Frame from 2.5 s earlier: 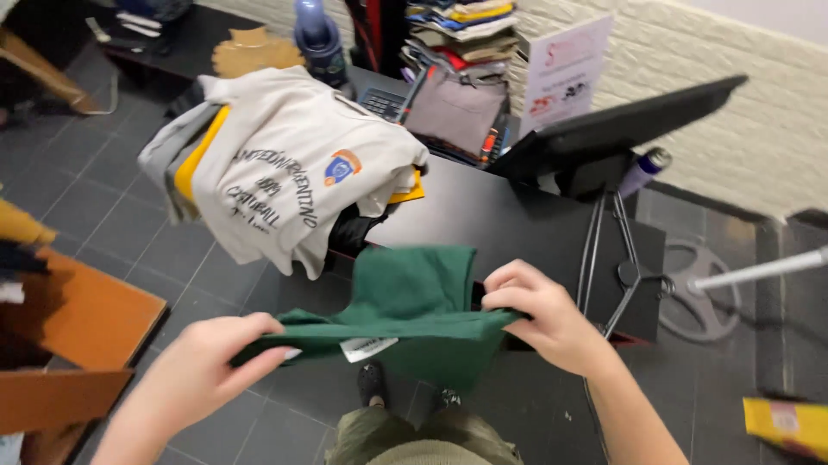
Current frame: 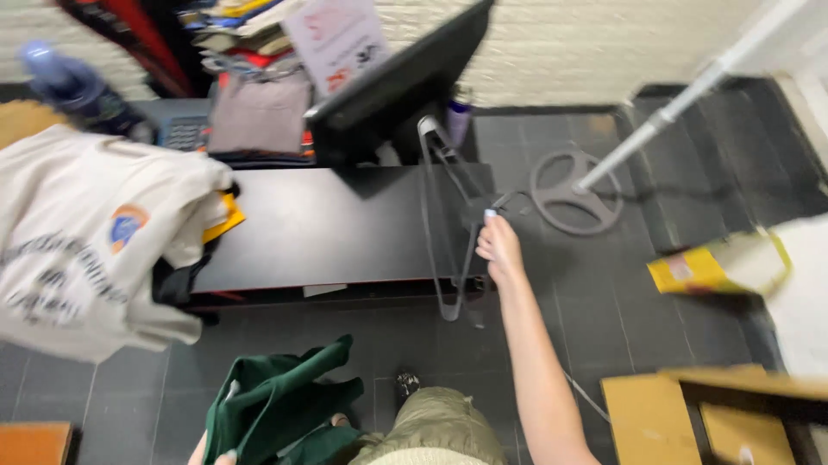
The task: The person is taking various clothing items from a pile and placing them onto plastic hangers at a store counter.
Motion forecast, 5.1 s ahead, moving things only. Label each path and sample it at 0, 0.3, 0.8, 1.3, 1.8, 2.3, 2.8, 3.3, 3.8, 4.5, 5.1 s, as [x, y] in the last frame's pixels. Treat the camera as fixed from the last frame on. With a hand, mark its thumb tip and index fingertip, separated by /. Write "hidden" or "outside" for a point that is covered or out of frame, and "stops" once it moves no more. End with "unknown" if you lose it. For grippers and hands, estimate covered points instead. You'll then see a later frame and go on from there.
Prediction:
green T-shirt: [278, 407] [274, 408] [245, 431] [214, 464] outside outside [216, 453] [196, 442] [203, 436] [201, 432] [228, 415]
black plastic hanger: [466, 226] [459, 259] [352, 340] [311, 363] [251, 415] [183, 437] [146, 455] [136, 461] [140, 417] [147, 423] [195, 387]
left hand: [247, 434]/[242, 418] [221, 431]/[228, 397] [197, 416]/[223, 430] [189, 421]/[182, 441] [237, 417]/[223, 448] [169, 453]/outside outside/[132, 462] outside [126, 454]/[141, 449] outside outside
right hand: [486, 219]/[487, 225] [468, 257]/[499, 261] [376, 326]/[372, 325] [333, 346]/[340, 349] [268, 393]/[257, 396] [278, 411]/[276, 391] [253, 343]/[249, 339] [273, 319]/[260, 324] [230, 351]/[230, 338] [177, 399]/[172, 396] [230, 348]/[221, 350]

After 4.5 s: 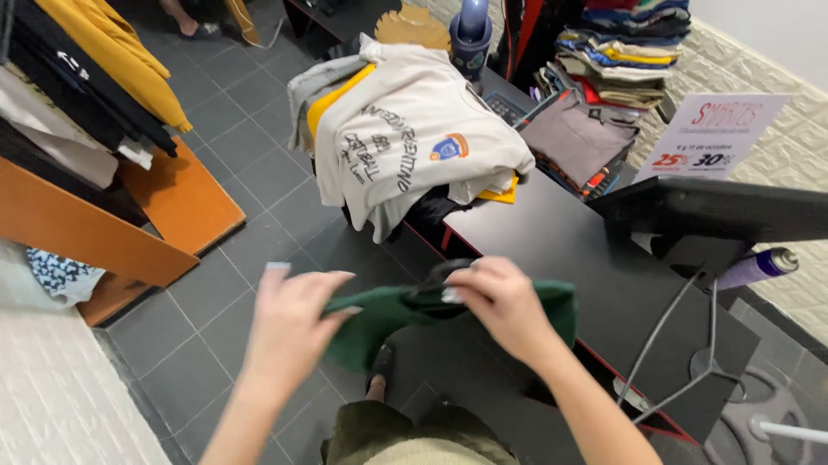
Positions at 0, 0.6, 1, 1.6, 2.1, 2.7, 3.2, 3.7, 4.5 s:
green T-shirt: [420, 316] [440, 323] [432, 334] [317, 182] [399, 101] [417, 142] [410, 150] [413, 132] [413, 132]
black plastic hanger: [437, 287] [478, 293] [461, 317] [396, 76] [509, 13] [497, 105] stops
gray-brown tank top: [578, 142] [578, 142] [578, 142] [578, 142] [578, 142] [578, 142] [576, 133] [593, 111] [552, 250]
left hand: [356, 311]/[348, 277] [341, 315]/[345, 295] [328, 305]/[341, 313] [334, 297]/[319, 277] [245, 159]/[251, 155] [323, 172]/[317, 151] [389, 214]/[397, 212] [422, 173]/[429, 174] [530, 231]/[544, 199]
right hand: [455, 288]/[452, 283] [514, 291]/[505, 286] [542, 342]/[537, 338] [491, 126]/[472, 111] [534, 65]/[524, 66] [511, 135]/[512, 139] [554, 170]/[562, 154] [616, 133]/[617, 118] [577, 261]/[607, 256]

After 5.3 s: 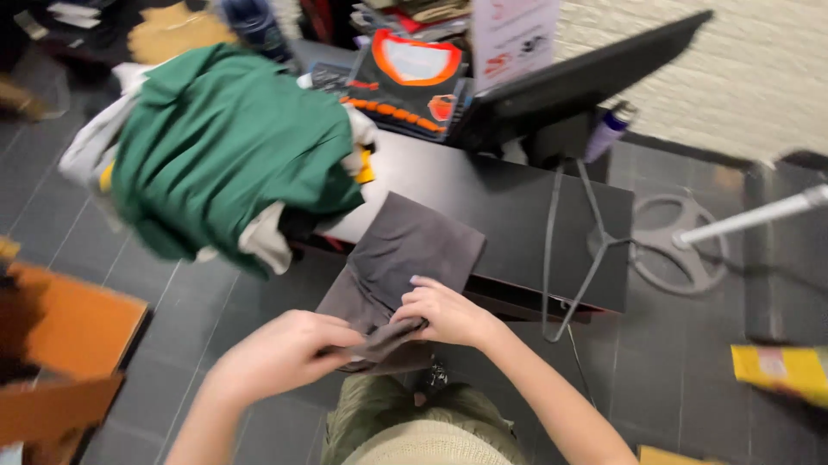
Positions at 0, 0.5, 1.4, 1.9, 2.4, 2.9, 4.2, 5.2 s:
black plastic hanger: [582, 245] [582, 245] [582, 245] [582, 245] [574, 239] [602, 263] [496, 301] [398, 310]
gray-brown tank top: [395, 284] [234, 405] [300, 335] [408, 345] [405, 346] [387, 328] [413, 361] [411, 338]
left hand: [346, 356]/[355, 360] [146, 380]/[148, 370] [169, 366]/[195, 353] [318, 332]/[338, 335] [362, 344]/[371, 320] [358, 329]/[367, 301] [378, 319]/[381, 313] [280, 346]/[284, 344]
right hand: [409, 339]/[398, 321] [303, 355]/[307, 340] [417, 278]/[399, 262] [508, 316]/[502, 303] [585, 272]/[593, 264] [614, 279]/[616, 267] [450, 336]/[457, 327] [534, 266]/[522, 265]

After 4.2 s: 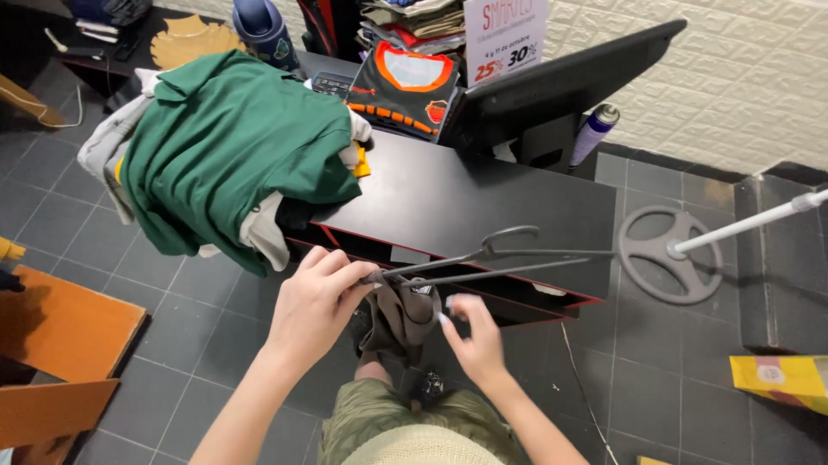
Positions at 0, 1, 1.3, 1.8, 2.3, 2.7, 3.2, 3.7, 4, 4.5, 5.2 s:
black plastic hanger: [479, 262] [390, 284] [390, 270] [385, 272] [388, 268] [391, 272] [392, 267] [301, 210] [231, 91] outside [327, 55]
gray-brown tank top: [401, 320] [402, 312] [404, 306] [399, 310] [404, 307] [404, 312] [404, 310] [358, 272] [278, 230] [201, 145] [246, 150]
left hand: [370, 282]/[372, 275] [278, 311]/[282, 311] [283, 304]/[283, 298] [278, 304]/[284, 301] [291, 301]/[295, 299] [296, 299]/[297, 295] [288, 271]/[295, 265] [298, 310]/[248, 288] [288, 296]/[261, 275] [97, 284]/[99, 277] [115, 202]/[117, 207]
right hand: [441, 317]/[448, 307] [521, 250]/[510, 249] [529, 242]/[516, 244] [508, 266]/[522, 248] [519, 263]/[529, 241] [506, 285]/[514, 255] [500, 289]/[497, 283] [453, 217]/[442, 223] [410, 137]/[400, 140] [323, 29]/[317, 30] [363, 89]/[360, 94]

